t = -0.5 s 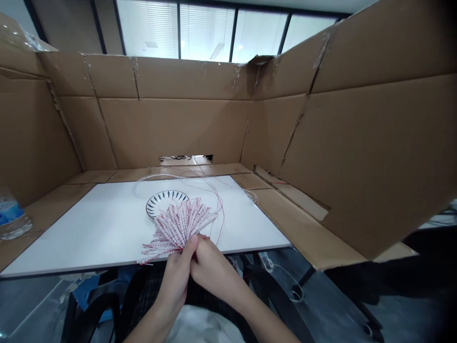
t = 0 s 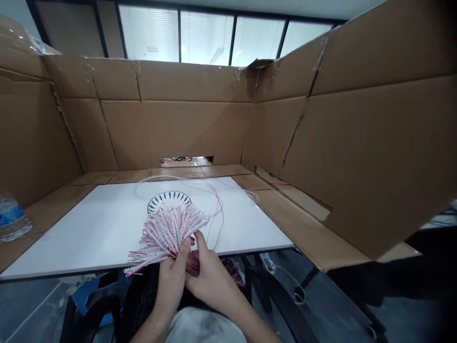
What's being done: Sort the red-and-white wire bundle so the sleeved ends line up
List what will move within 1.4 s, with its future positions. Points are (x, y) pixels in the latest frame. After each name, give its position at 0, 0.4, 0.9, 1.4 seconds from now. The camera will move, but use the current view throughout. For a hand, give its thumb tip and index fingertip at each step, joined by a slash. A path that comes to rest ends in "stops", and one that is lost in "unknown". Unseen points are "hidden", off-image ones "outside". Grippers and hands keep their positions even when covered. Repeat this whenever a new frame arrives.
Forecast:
red-and-white sleeved wire bundle: (175, 240) (171, 231) (187, 239) (188, 245)
loose red and white wires: (218, 203) (218, 203) (222, 202) (224, 183)
left hand: (189, 238)/(193, 242) (175, 228)/(175, 251) (192, 242)/(188, 269) (197, 256)/(180, 277)
right hand: (186, 271)/(186, 241) (210, 238)/(203, 229) (203, 230)/(199, 219) (212, 190)/(213, 182)

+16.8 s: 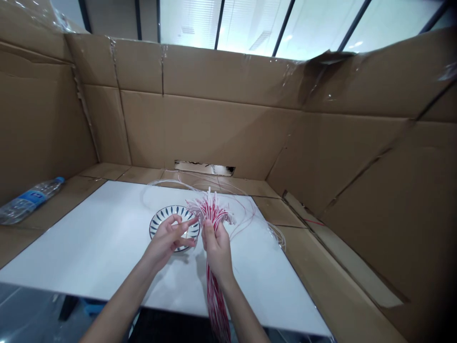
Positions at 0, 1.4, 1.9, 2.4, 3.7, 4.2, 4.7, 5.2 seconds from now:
red-and-white sleeved wire bundle: (212, 219) (183, 338) outside outside outside outside outside outside
yellow rubber band: (179, 235) outside hidden hidden (125, 338) outside outside outside
left hand: (189, 224)/(180, 225) (113, 320)/(149, 265) unknown
right hand: (206, 223)/(206, 237) outside outside outside outside outside outside outside

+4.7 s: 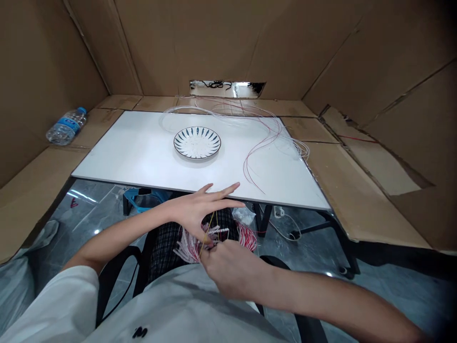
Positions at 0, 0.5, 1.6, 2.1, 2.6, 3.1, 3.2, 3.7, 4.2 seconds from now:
red-and-white sleeved wire bundle: (196, 246) (203, 244) (205, 268) (208, 284) (212, 288) (216, 275) (215, 276) (216, 264) (217, 268)
yellow rubber band: (210, 225) (202, 219) hidden (226, 257) (226, 255) (226, 253) (227, 251) (224, 248) (213, 300)
left hand: (212, 241)/(246, 203) (198, 228)/(224, 184) (225, 265)/(246, 228) (247, 253)/(244, 244) (237, 281)/(263, 245) (239, 268)/(258, 237) (234, 268)/(256, 240) (241, 265)/(258, 221) (244, 332)/(264, 275)
right hand: (213, 270)/(208, 264) (219, 263)/(213, 260) (220, 299)/(214, 296) (222, 314)/(217, 311) (227, 316)/(224, 313) (231, 302)/(225, 296) (233, 303)/(226, 296) (239, 283)/(233, 273) (235, 265)/(235, 271)

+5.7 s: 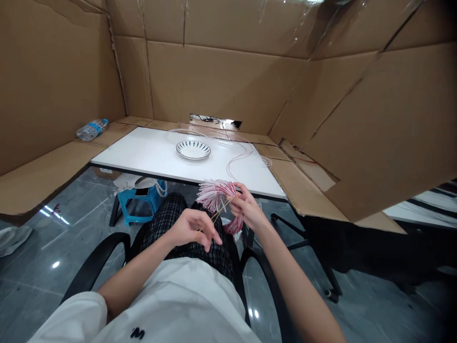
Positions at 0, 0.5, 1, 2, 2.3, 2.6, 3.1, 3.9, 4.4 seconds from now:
red-and-white sleeved wire bundle: (220, 196) (231, 181) (223, 187) (211, 197) (198, 217) (194, 233) (196, 241) (207, 234) (198, 235)
yellow rubber band: (216, 214) (214, 206) (209, 206) hidden hidden hidden hidden (206, 224) hidden
left hand: (207, 241)/(212, 231) (183, 199)/(206, 200) (176, 198)/(199, 195) (177, 219)/(184, 187) (170, 215)/(187, 183) (174, 216)/(203, 187) (192, 251)/(233, 200) (202, 272)/(244, 208) (207, 211)/(219, 180)
right hand: (228, 196)/(233, 187) (235, 195)/(245, 187) (228, 205)/(238, 190) (226, 207)/(224, 193) (217, 230)/(203, 223) (212, 250)/(194, 252) (208, 239)/(193, 238) (204, 220)/(198, 219) (210, 217)/(197, 223)

